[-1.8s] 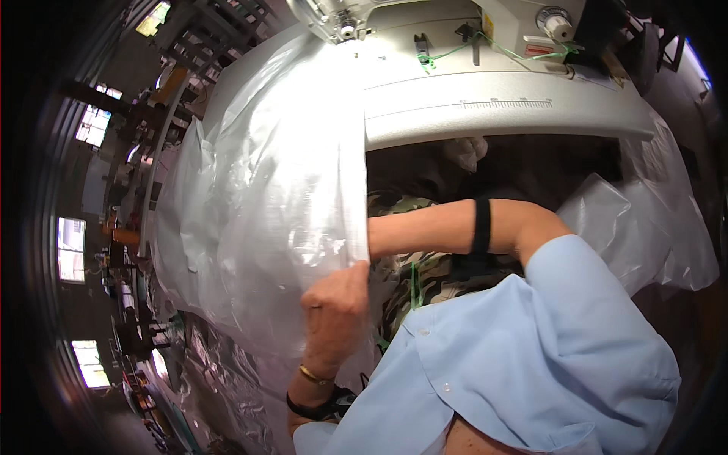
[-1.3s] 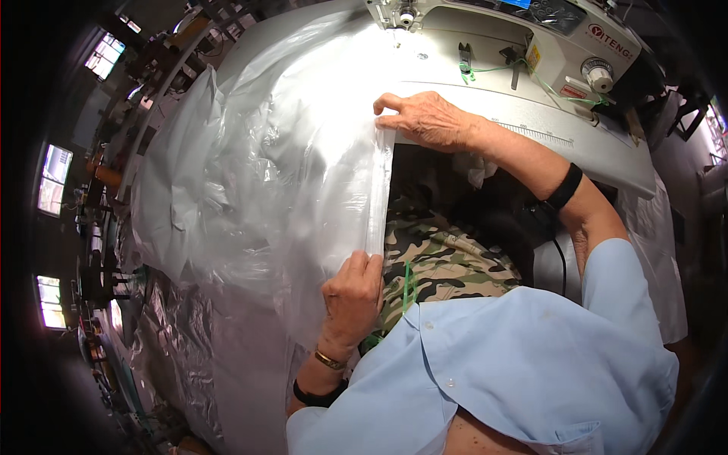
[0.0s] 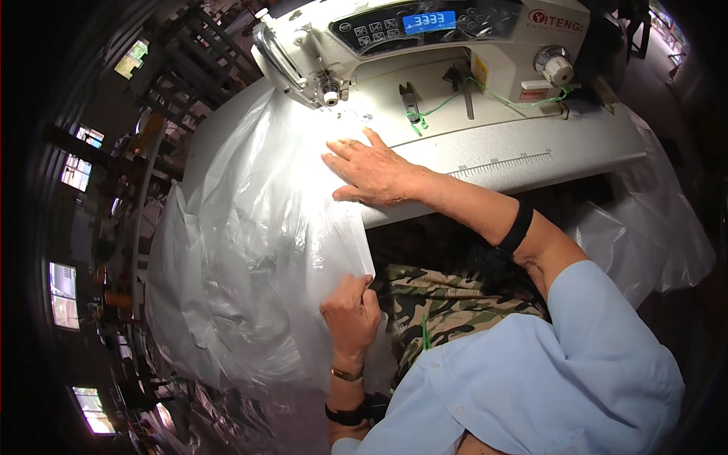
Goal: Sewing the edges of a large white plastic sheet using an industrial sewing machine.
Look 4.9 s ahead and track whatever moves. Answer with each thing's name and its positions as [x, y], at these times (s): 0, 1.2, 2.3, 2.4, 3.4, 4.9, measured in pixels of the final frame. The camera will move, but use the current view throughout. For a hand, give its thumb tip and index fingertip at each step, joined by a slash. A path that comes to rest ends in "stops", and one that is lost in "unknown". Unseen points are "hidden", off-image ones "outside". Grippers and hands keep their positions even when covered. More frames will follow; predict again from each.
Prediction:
large translucent white plastic sheet: [259, 233] [265, 254] [276, 278] [277, 277] [269, 273] [256, 233]
left hand: [366, 289]/[371, 278] [350, 314]/[334, 287] [384, 314]/[375, 312] [383, 317]/[375, 315] [390, 319]/[387, 308] [361, 254]/[360, 244]
right hand: [337, 192]/[331, 156] [373, 244]/[364, 227] [408, 318]/[404, 318] [408, 319]/[405, 320] [410, 358]/[422, 343] [350, 190]/[344, 157]

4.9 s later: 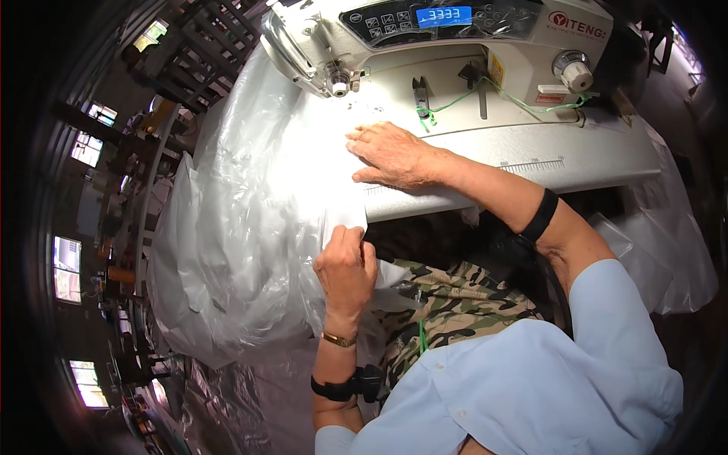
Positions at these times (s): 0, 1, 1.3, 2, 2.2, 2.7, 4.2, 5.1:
large translucent white plastic sheet: [259, 216] [271, 222] [274, 213] [260, 234] [254, 243] [259, 229] [261, 259] [256, 262]
left hand: [363, 243]/[362, 233] [435, 328]/[441, 313] [386, 282]/[384, 262] [389, 334]/[387, 327] [412, 283]/[423, 259] [313, 230]/[290, 209] [348, 300]/[339, 280] [345, 258]/[342, 259]
right hand: [356, 178]/[353, 145] [369, 158]/[359, 128] [365, 150]/[352, 158] [345, 233]/[342, 234] [336, 239]/[332, 241] [402, 243]/[402, 244] [377, 276]/[381, 275] [374, 258]/[375, 243]

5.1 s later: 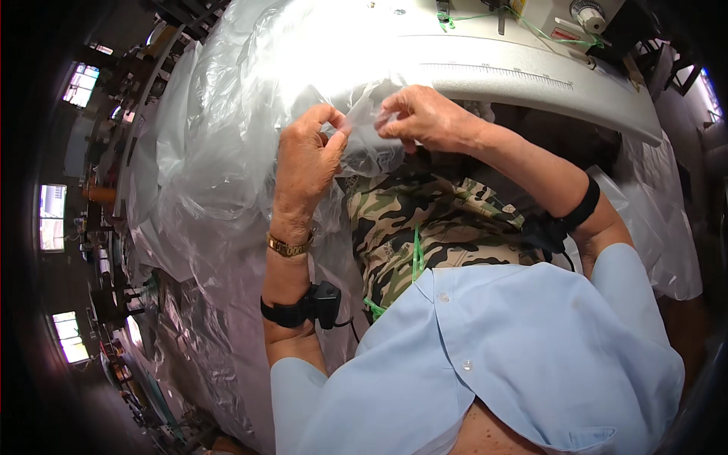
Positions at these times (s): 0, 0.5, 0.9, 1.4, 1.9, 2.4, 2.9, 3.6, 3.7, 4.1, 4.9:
large translucent white plastic sheet: [250, 125] [272, 100] [289, 93] [293, 93] [294, 91] [281, 99] [278, 102] [269, 99] [268, 100] [264, 107] [274, 105]
left hand: [347, 130]/[344, 130] [384, 126]/[385, 124] [406, 134]/[410, 126] [411, 146]/[414, 137] [414, 155]/[417, 142] [372, 153]/[379, 125] [386, 197]/[379, 195] [396, 128]/[379, 115] [396, 127]/[379, 115] [378, 130]/[381, 126] [341, 133]/[367, 134]
right hand: [378, 135]/[379, 125] [406, 84]/[397, 69] [428, 130]/[436, 122] [420, 127]/[411, 143] [419, 117]/[411, 145] [415, 129]/[410, 143] [403, 140]/[408, 157] [411, 143]/[424, 157] [411, 142]/[424, 157] [402, 140]/[411, 163] [405, 129]/[411, 157]

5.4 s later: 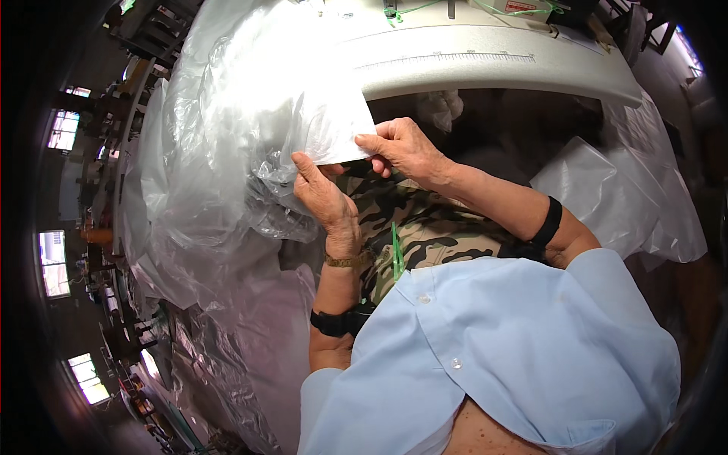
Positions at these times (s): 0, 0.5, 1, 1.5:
left hand: [294, 153]/[325, 146] [292, 161]/[322, 173] [290, 154]/[300, 168] [281, 162]/[300, 177]

